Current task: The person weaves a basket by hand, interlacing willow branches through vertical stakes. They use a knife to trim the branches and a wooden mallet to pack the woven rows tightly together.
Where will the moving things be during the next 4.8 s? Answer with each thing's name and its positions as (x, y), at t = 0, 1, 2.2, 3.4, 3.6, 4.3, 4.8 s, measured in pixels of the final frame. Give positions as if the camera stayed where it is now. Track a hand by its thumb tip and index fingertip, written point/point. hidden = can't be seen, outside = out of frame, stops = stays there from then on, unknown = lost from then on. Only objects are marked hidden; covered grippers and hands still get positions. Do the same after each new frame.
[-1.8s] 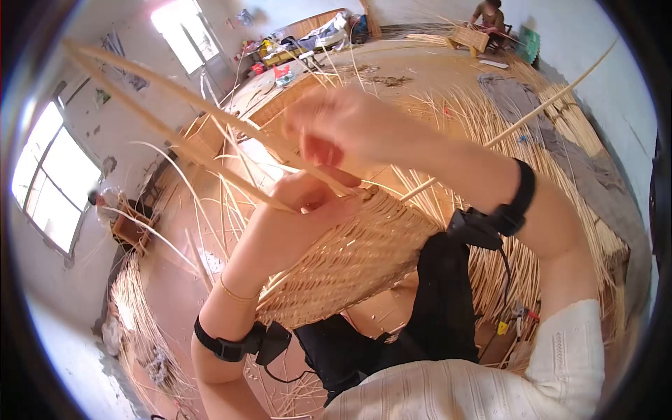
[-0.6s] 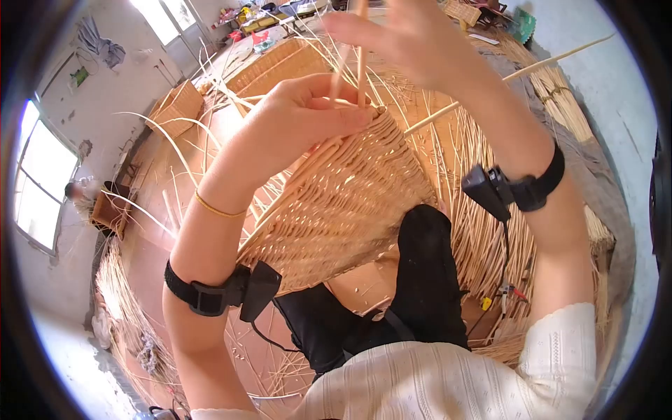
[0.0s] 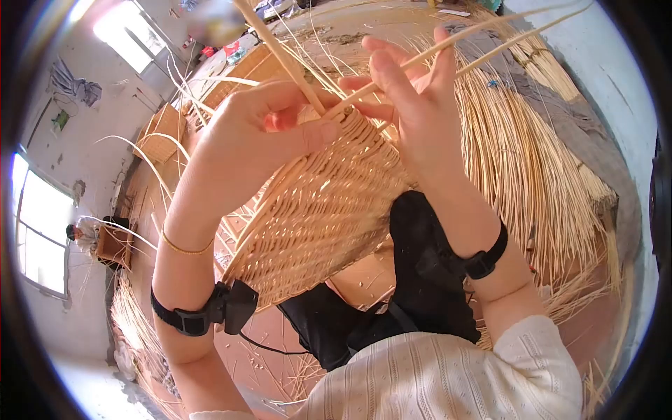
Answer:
woven willow basket panel: (315, 215) (344, 191) (313, 241) (361, 171) (369, 170) (364, 160) (304, 174)
thick wooden stick: hidden hidden hidden (487, 228) (490, 219) (451, 163) (465, 181)
left hand: (325, 134)/(321, 115) (307, 137)/(295, 130) (259, 271)/(252, 244) (230, 176)/(225, 159) (252, 162)/(242, 156) (267, 159)/(266, 153) (272, 161)/(272, 157)
right hand: (381, 56)/(433, 35) (397, 183)/(394, 153) (389, 162)/(378, 150) (480, 249)/(484, 252) (480, 240)/(478, 245) (453, 225)/(459, 217) (473, 174)/(467, 168)

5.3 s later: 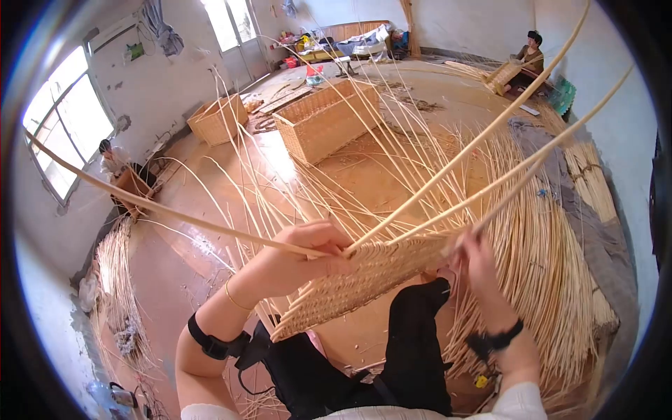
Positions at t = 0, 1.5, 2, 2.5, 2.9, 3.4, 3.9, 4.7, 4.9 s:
woven willow basket panel: (357, 278) (354, 275) (366, 301) (334, 286) (330, 284) (331, 281) (354, 274) (423, 279) (436, 266)
thick wooden stick: (507, 199) (297, 163) (308, 152) (303, 161) (314, 157) (290, 132) (310, 137) (376, 174) (378, 174)
left hand: (346, 265)/(348, 250) (355, 263)/(363, 228) (368, 261)/(372, 231) (358, 254)/(364, 226) (349, 258)/(358, 207) (370, 250)/(362, 231) (378, 244)/(372, 235) (387, 251)/(376, 245) (387, 253)/(383, 247)
right hand: (468, 229)/(462, 234) (485, 205)/(487, 207) (401, 238)/(426, 218) (391, 236)/(372, 230) (389, 233)/(384, 225) (393, 229)/(390, 227) (404, 245)/(399, 234) (448, 258)/(433, 240) (402, 291)/(397, 261)

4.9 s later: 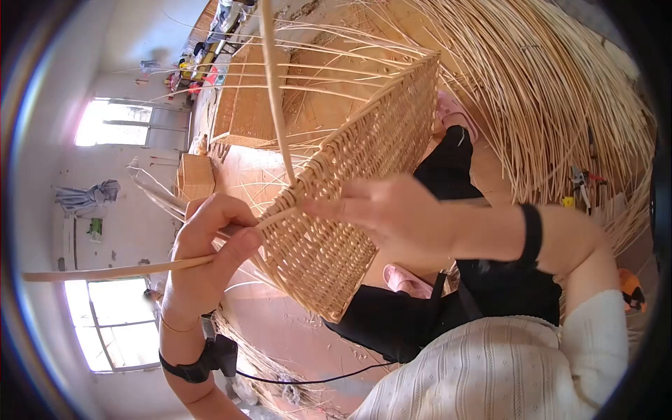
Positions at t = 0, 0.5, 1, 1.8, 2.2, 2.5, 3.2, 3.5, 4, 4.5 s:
woven willow basket panel: (352, 178) (379, 165) (364, 237) (278, 227) (265, 214) (253, 213) (270, 212) (302, 236) (310, 279) (295, 315)
thick wooden stick: (163, 202) (177, 197) (163, 233) (155, 228) (160, 228) (158, 227) (142, 220) (143, 232) (150, 264) (150, 272)
left hand: (260, 237)/(258, 231) (259, 243)/(265, 224) (268, 261)/(273, 244) (242, 250)/(242, 244) (245, 251)/(247, 244) (237, 250)/(242, 232) (236, 240)/(248, 216) (253, 243)/(260, 219) (242, 254)/(254, 231) (240, 270)/(248, 255)
right hand: (356, 227)/(310, 212) (319, 197)/(316, 184) (324, 217)/(329, 201) (285, 213)/(253, 180) (265, 206)/(221, 197) (263, 205)/(195, 223) (273, 211)/(205, 207) (242, 201)/(217, 154) (257, 133)/(278, 141) (132, 234)/(131, 202)

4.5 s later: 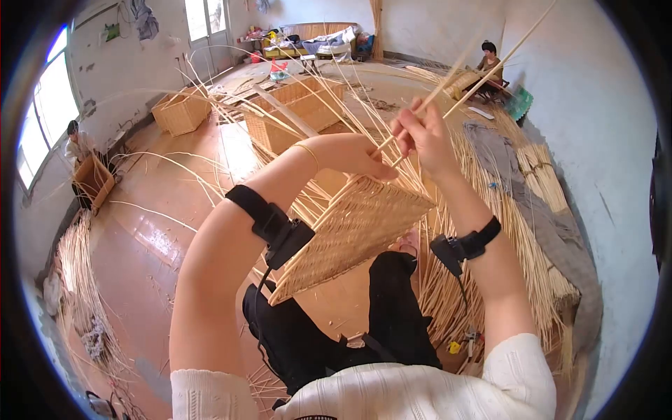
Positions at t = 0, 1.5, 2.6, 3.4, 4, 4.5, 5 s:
woven willow basket panel: (352, 231) (358, 236) (395, 234) (391, 231) (404, 234) (392, 231) (395, 228)
thick wooden stick: (286, 112) (271, 169) hidden hidden hidden hidden hidden
knife: (503, 296) (503, 296) (503, 296) (503, 296) (503, 296) (496, 307) (492, 318)
left hand: (392, 179)/(367, 181) (335, 217)/(324, 217) (357, 282)/(356, 275) (351, 252)/(342, 268) (356, 270)/(348, 271) (354, 271)/(348, 272) (360, 270)/(355, 267)
right hand: (393, 115)/(401, 111) (354, 213)/(352, 218) (361, 264)/(364, 263) (360, 258)/(366, 260) (375, 263)/(375, 268) (490, 310)/(489, 307) (493, 310)/(491, 313)

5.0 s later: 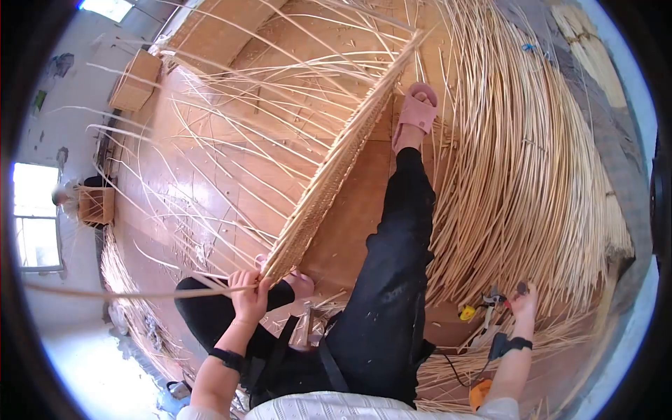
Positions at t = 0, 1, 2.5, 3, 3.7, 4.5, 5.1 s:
woven willow basket panel: (336, 168) (275, 219) (296, 215) (265, 223) (258, 223) (264, 218) (270, 216)
knife: (522, 290) (256, 310) (256, 319) (243, 316) (272, 305) (282, 286) (291, 275)
left hand: (268, 279)/(260, 277) (253, 290)/(244, 290) (262, 295)/(254, 297) (262, 301)/(253, 300) (261, 297)/(255, 298) stops
right hand: (526, 282)/(522, 283) (274, 306)/(276, 318) (278, 287)/(271, 303) (268, 295)/(256, 312) (281, 304)/(282, 317) (295, 290)/(297, 301) (303, 276)/(317, 287)

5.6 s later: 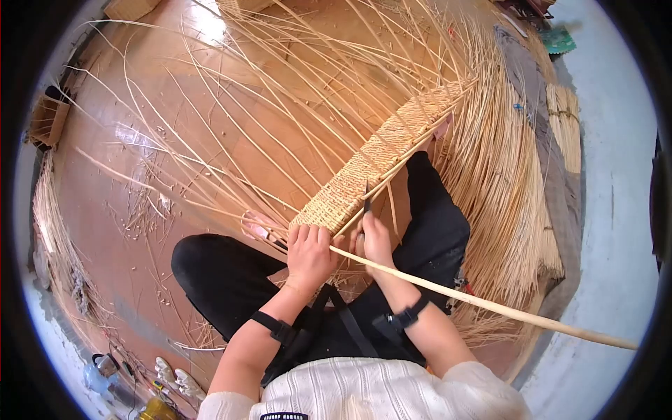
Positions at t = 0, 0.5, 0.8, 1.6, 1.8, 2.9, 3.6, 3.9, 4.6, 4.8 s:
woven willow basket panel: (378, 157) (377, 156) (383, 154) (393, 153) (389, 151) (411, 153) (414, 148) (412, 148) (384, 150) (392, 152)
knife: (366, 206) (425, 221) hidden hidden hidden hidden hidden hidden hidden hidden
left hand: (335, 241)/(324, 242) (335, 237)/(321, 240) (334, 236)/(319, 237) (320, 239)/(309, 233) (325, 240)/(309, 234) (336, 233)/(318, 233) (335, 233)/(319, 231) (331, 231)/(317, 230) (317, 236)/(306, 222) (319, 239)/(310, 223)
right hand: (368, 211)/(359, 228) (429, 225)/(418, 239) (446, 226)/(452, 209) (435, 256)/(424, 259) (433, 273)/(421, 274) (349, 220)/(358, 208) (356, 201)/(359, 200) (342, 209)/(351, 196) (326, 216)/(305, 193) (330, 217)/(310, 195)

